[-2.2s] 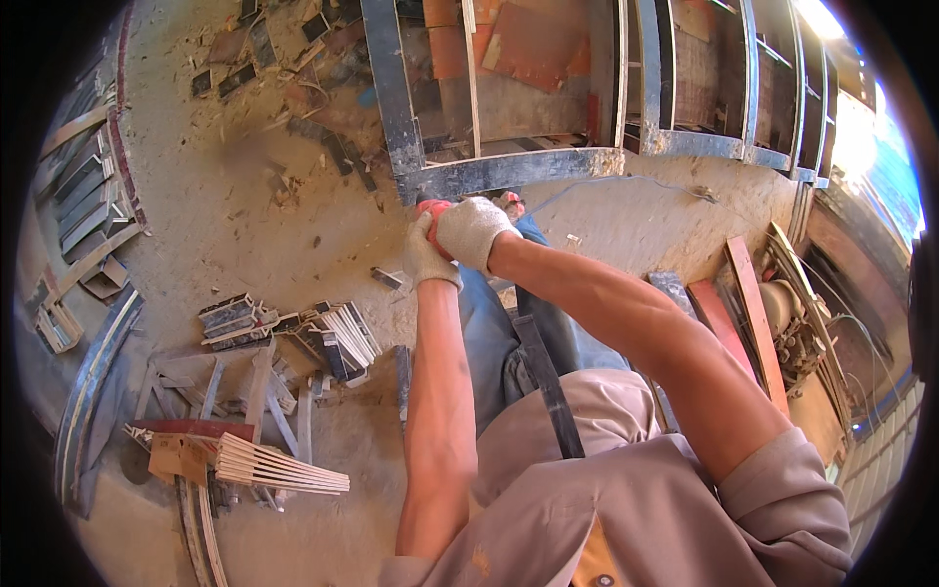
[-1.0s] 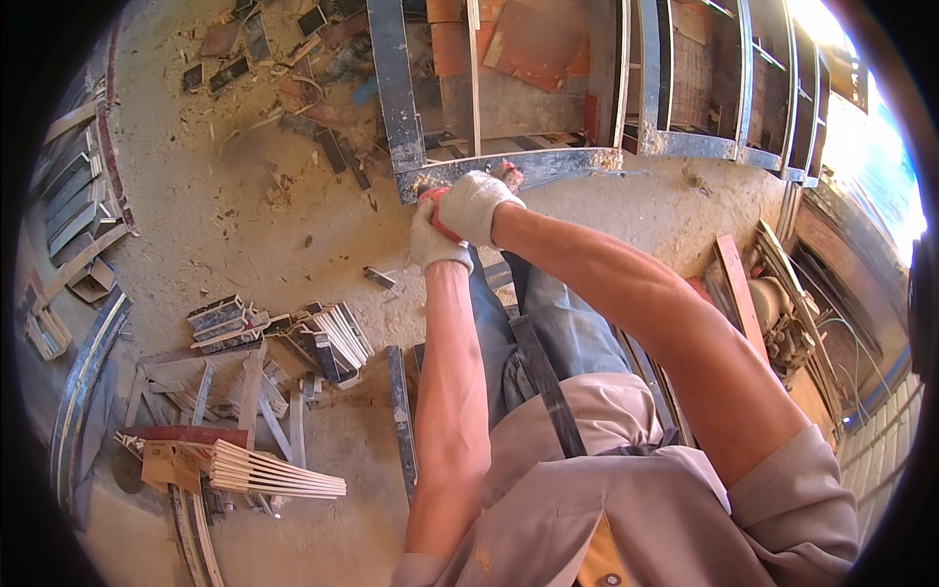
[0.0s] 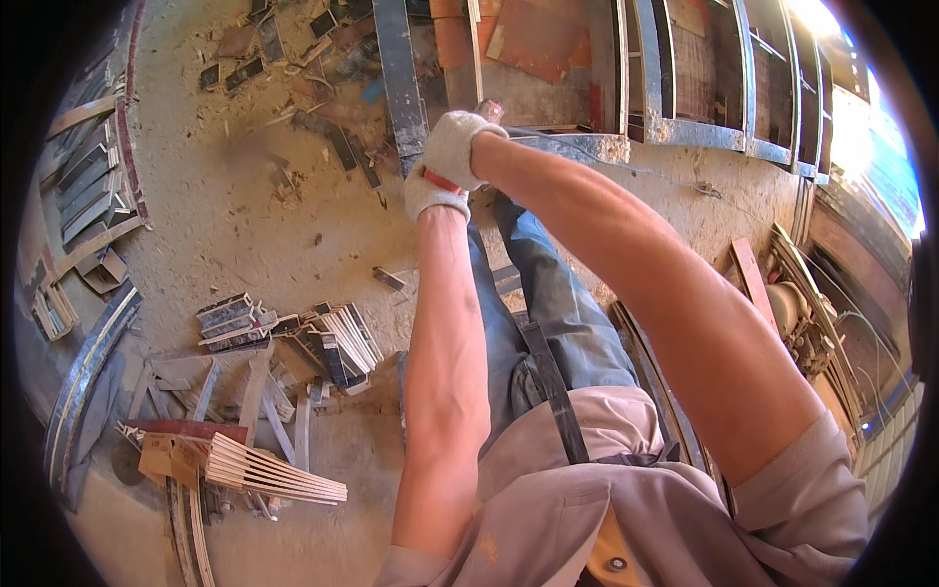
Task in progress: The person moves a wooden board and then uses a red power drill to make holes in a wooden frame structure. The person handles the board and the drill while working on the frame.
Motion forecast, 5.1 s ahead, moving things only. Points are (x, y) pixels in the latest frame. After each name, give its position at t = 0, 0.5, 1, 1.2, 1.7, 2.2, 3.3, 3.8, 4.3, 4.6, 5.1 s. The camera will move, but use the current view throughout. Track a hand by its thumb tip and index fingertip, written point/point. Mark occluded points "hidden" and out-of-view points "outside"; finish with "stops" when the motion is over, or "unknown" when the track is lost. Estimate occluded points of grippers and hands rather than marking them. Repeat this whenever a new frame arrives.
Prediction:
red corded power drill: (442, 176) (466, 191) (459, 305) (359, 387) (136, 327) hidden hidden hidden hidden hidden hidden
left hand: (421, 157)/(434, 145) (458, 175)/(461, 173) (453, 314)/(440, 271) (327, 424)/(348, 329) (98, 350)/(129, 279) unknown
right hand: (448, 174)/(452, 168) (500, 213)/(503, 206) (586, 313)/(581, 282) (623, 297)/(622, 294) (708, 348)/(704, 339) unknown

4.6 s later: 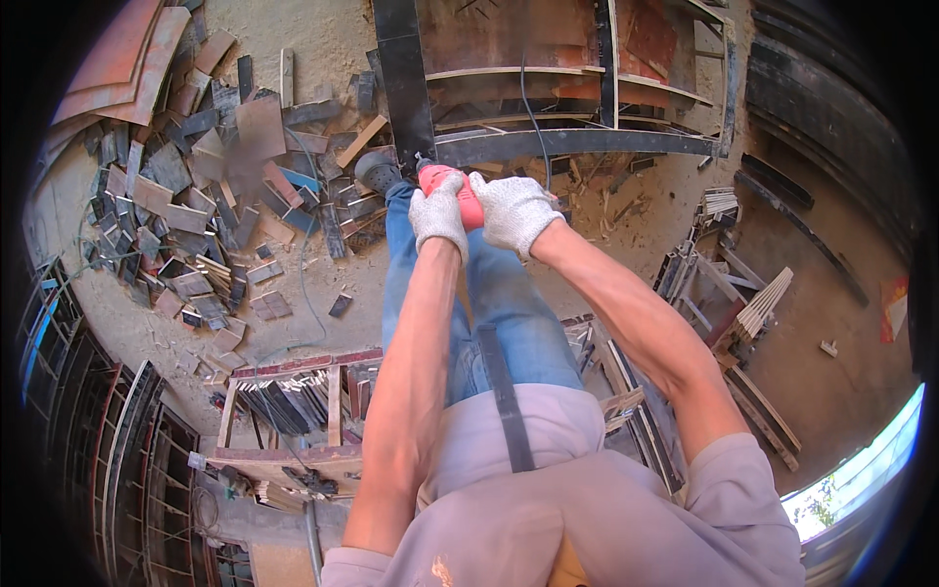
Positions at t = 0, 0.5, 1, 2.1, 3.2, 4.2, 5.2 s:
red corded power drill: (453, 194) (437, 190) (431, 190) (438, 179) outside outside outside
left hand: (455, 174)/(439, 179) (427, 169)/(432, 175) (424, 171)/(431, 171) (428, 163)/(433, 164) outside outside outside
right hand: (491, 217)/(484, 184) (467, 210)/(467, 197) (451, 185)/(455, 170) (461, 189)/(457, 173) outside outside outside

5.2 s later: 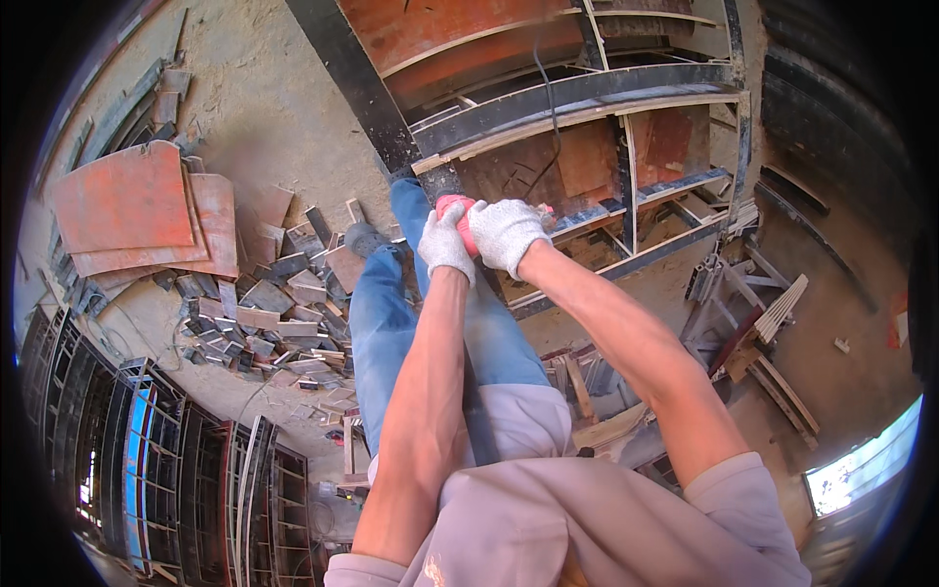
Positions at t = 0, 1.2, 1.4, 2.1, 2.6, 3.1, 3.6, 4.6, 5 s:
red corded power drill: (461, 220) (460, 211) (469, 227) (426, 185) (423, 180) (411, 178) (413, 173) (327, 22) outside
left hand: (455, 204)/(440, 201) (457, 195)/(456, 193) (463, 208)/(442, 204) (423, 165)/(402, 166) (415, 163)/(408, 160) (407, 160)/(413, 156) (402, 155)/(414, 151) (336, 3)/(313, 20) outside
right hand: (489, 239)/(487, 215) (489, 199)/(489, 186) (500, 246)/(495, 213) (456, 204)/(453, 174) (449, 192)/(447, 184) (431, 183)/(429, 173) (422, 174)/(426, 169) (362, 30)/(364, 3) outside

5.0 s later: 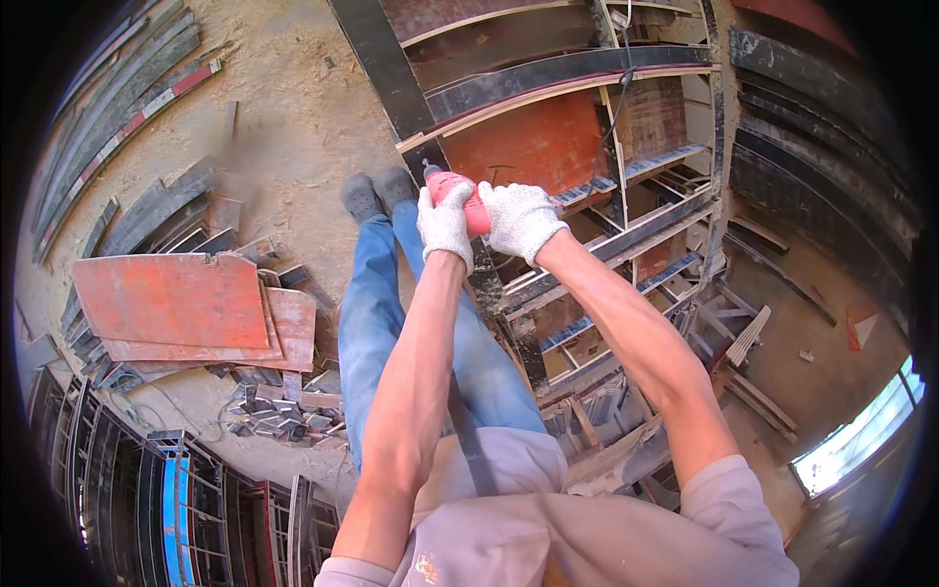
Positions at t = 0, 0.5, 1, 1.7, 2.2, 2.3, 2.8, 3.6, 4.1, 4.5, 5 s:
red corded power drill: (461, 200) (452, 199) (447, 200) (444, 200) (444, 188) (446, 191) (442, 191) (452, 154) (447, 140) (433, 138) (426, 149)
left hand: (467, 187)/(434, 182) (454, 186)/(426, 189) (443, 184)/(434, 185) (435, 188)/(440, 187) (437, 168)/(447, 168) (436, 176)/(439, 177) (434, 170)/(448, 167) (454, 137)/(417, 145) (440, 124)/(429, 125) (420, 129)/(426, 131) (417, 138)/(415, 139)
right hand: (494, 226)/(492, 199) (483, 225)/(486, 207) (479, 221)/(480, 211) (476, 213)/(475, 210) (477, 197)/(474, 190) (481, 204)/(478, 196) (456, 195)/(455, 191) (490, 176)/(489, 156) (485, 154)/(485, 147) (474, 147)/(470, 140) (454, 152)/(453, 152)

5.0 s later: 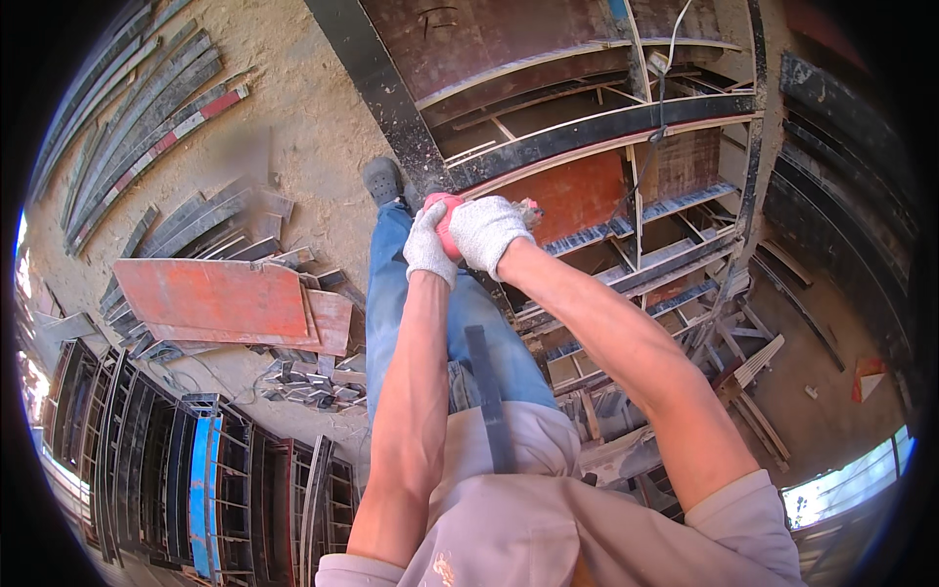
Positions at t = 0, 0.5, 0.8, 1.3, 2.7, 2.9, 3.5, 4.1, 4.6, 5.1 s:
red corded power drill: (446, 220) (443, 220) (441, 212) (447, 229) (349, 9) (346, 6) (327, 17) (323, 22) (324, 16) (328, 12)
left hand: (439, 204)/(439, 195) (435, 204)/(444, 196) (435, 191)/(437, 185) (453, 217)/(445, 208) outside/(345, 9) outside/(342, 7) (332, 13)/(346, 16) (326, 18)/(343, 20) (328, 9)/(350, 10) (332, 5)/(349, 9)
right hand: (468, 238)/(468, 232) (457, 233)/(460, 227) (461, 217)/(463, 214) (477, 258)/(481, 236) (375, 20)/(382, 7) (373, 14)/(380, 2) (345, 8)/(350, 12) (337, 13)/(347, 17) (327, 7)/(342, 14) outside/(350, 4)

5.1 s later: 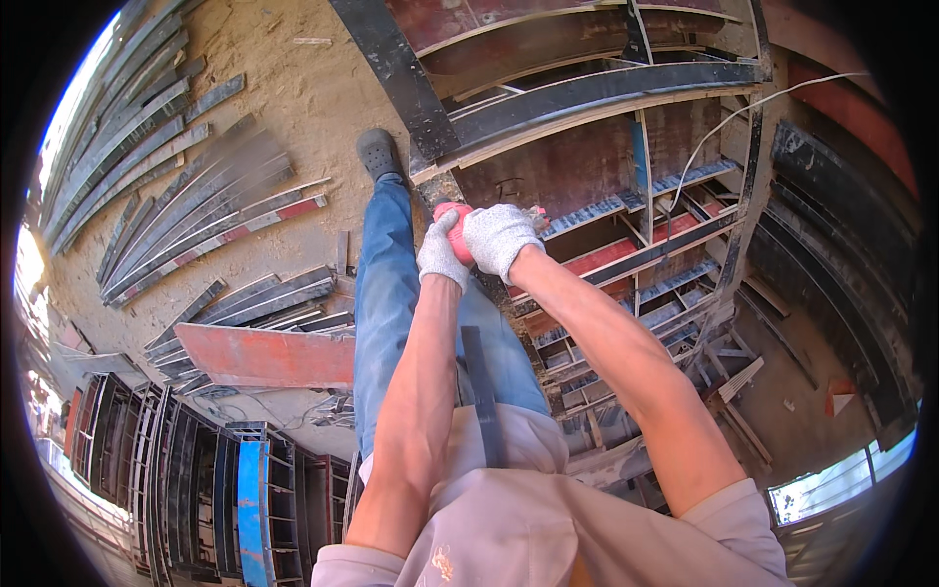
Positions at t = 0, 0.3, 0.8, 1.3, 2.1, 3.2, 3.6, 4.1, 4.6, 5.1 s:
red corded power drill: (456, 229) (446, 223) (477, 220) (477, 179) (455, 168) (446, 164) (451, 168) (426, 95) outside outside
left hand: (451, 210)/(460, 207) (425, 221)/(442, 217) (481, 203)/(464, 190) (480, 161)/(465, 153) (454, 150)/(456, 152) (444, 147)/(458, 146) (454, 151)/(450, 149) (439, 77)/(402, 81) outside outside
right hand: (479, 243)/(480, 239) (439, 221)/(444, 213) (512, 243)/(511, 220) (510, 203)/(510, 185) (487, 191)/(487, 183) (463, 174)/(469, 169) (479, 194)/(483, 181) (465, 129)/(474, 96) outside outside

